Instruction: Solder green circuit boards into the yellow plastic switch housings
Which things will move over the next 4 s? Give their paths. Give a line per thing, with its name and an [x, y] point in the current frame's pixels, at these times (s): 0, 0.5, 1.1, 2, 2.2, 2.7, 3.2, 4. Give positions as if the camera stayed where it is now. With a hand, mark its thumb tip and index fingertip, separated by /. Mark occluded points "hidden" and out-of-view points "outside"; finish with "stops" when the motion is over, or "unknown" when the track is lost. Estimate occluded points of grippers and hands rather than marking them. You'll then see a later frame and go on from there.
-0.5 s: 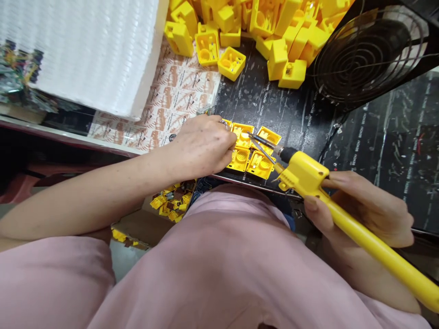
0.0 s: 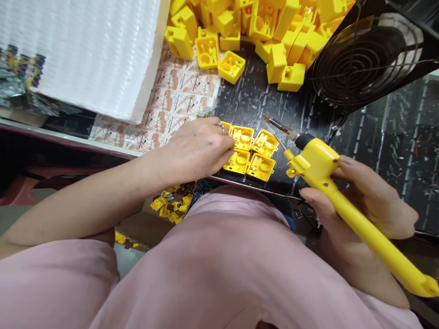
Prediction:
yellow soldering gun: [331, 190] [335, 170] [274, 146] [264, 141] [264, 140] [261, 139] [289, 145] [262, 137]
yellow switch housing: [225, 129] [214, 142] hidden hidden hidden hidden hidden hidden
green circuit board with wires: hidden hidden hidden hidden hidden outside [206, 134] [229, 137]
green circuit board with wires: hidden hidden hidden hidden hidden hidden [189, 134] [167, 121]
left hand: [228, 145]/[218, 153] [210, 167]/[228, 147] outside/[10, 69] outside/[15, 53] [17, 27]/[26, 59] outside [204, 98]/[192, 99] [211, 138]/[225, 129]
right hand: [300, 188]/[344, 153] [298, 171]/[310, 152] [253, 173]/[253, 141] [244, 169]/[242, 135] [246, 168]/[244, 134] [242, 172]/[245, 131] [263, 150]/[260, 136] [230, 145]/[240, 130]

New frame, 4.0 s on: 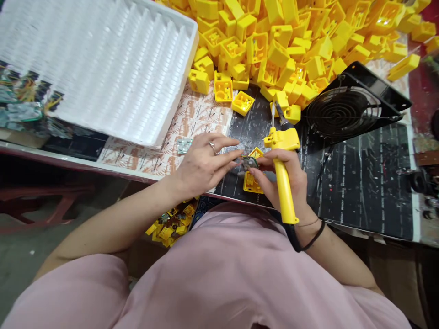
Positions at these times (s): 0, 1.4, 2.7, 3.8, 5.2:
yellow soldering gun: [281, 164] [281, 172] hidden [324, 201] [320, 208]
green circuit board with wires: [250, 163] [266, 167] hidden hidden hidden
left hand: [234, 163]/[243, 155] [270, 151]/[262, 150] [245, 154]/[241, 156] [248, 151]/[240, 155] [238, 159]/[238, 163]

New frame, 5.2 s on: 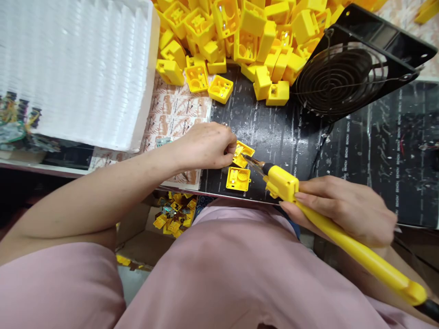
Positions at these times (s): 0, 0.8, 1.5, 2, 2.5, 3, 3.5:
yellow soldering gun: [304, 205] [306, 205] [309, 200] [361, 191] [306, 180] [258, 168] hidden
yellow switch housing: [238, 179] [238, 179] [238, 179] [238, 179] [238, 179] [234, 169] [234, 169]
green circuit board with wires: [163, 142] [163, 142] [163, 142] [171, 153] [179, 164] [186, 175] [187, 169]
left hand: [223, 153]/[223, 157] [224, 152]/[225, 155] [225, 152]/[224, 156] [220, 145]/[220, 144] [191, 150]/[203, 145] [186, 156]/[192, 158] [191, 152]/[194, 147]
right hand: [284, 200]/[293, 206] [281, 198]/[293, 207] [289, 197]/[295, 199] [361, 211]/[369, 147] [276, 183]/[278, 170] [238, 181]/[239, 166] unknown

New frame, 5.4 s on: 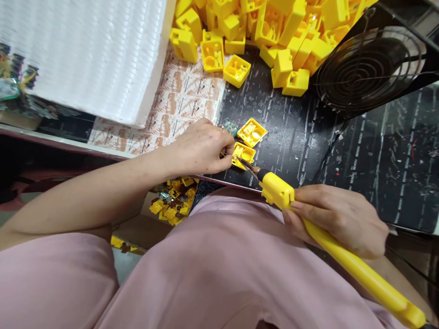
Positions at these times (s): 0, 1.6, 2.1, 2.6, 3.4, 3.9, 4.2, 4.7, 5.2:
yellow soldering gun: [300, 211] [297, 199] [316, 200] [365, 182] [350, 180] [314, 173] [297, 171] [306, 162] [312, 166]
yellow switch housing: [237, 70] [237, 70] [237, 70] [237, 70] [237, 70] [263, 169] [263, 172] [276, 162] [286, 165]
yellow switch housing: [213, 57] [213, 57] [213, 57] [213, 57] [213, 57] [253, 139] [250, 139] [253, 140] [252, 157]
left hand: [226, 154]/[221, 158] [230, 146]/[227, 148] [230, 145]/[228, 148] [218, 143]/[231, 125] [225, 129]/[231, 92] [249, 152]/[263, 124] [210, 53]/[203, 47] [252, 158]/[251, 124] [234, 145]/[264, 146]
right hand: [278, 204]/[286, 210] [282, 190]/[291, 202] [301, 192]/[309, 198] [364, 188]/[382, 150] [311, 171]/[366, 152] unknown

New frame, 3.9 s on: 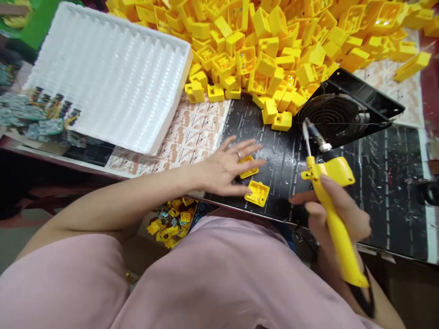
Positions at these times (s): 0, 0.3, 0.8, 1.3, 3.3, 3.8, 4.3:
yellow soldering gun: [299, 199] [286, 196] [294, 189] [300, 192] [289, 184] stops
white foam tray: [110, 78] [110, 78] [110, 78] [110, 78] hidden [107, 88] [46, 110]
yellow switch housing: [257, 193] [257, 196] [269, 187] [278, 190] [266, 192] stops
yellow switch housing: [248, 166] [245, 167] [248, 167] [248, 182] stops
left hand: [245, 177]/[257, 152] [214, 98]/[209, 93] [248, 182]/[247, 153] [232, 171]/[258, 172] unknown

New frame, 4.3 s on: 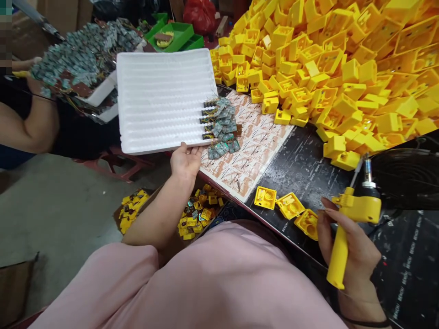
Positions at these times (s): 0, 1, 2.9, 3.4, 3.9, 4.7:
yellow soldering gun: [345, 228] [315, 222] outside [377, 275] [325, 265] hidden
white foam tray: [167, 101] [175, 111] stops
yellow switch housing: [309, 224] [303, 222] [322, 222] stops
green circuit board with wires: hidden hidden [269, 168] hidden hidden [254, 196]
left hand: [185, 143]/[187, 133] [231, 148]/[230, 151] [267, 181]/[263, 182] [264, 192]/[262, 195] [266, 190]/[260, 193] [264, 190]/[266, 178]
right hand: [316, 216]/[325, 208] [287, 216]/[296, 206] outside unknown

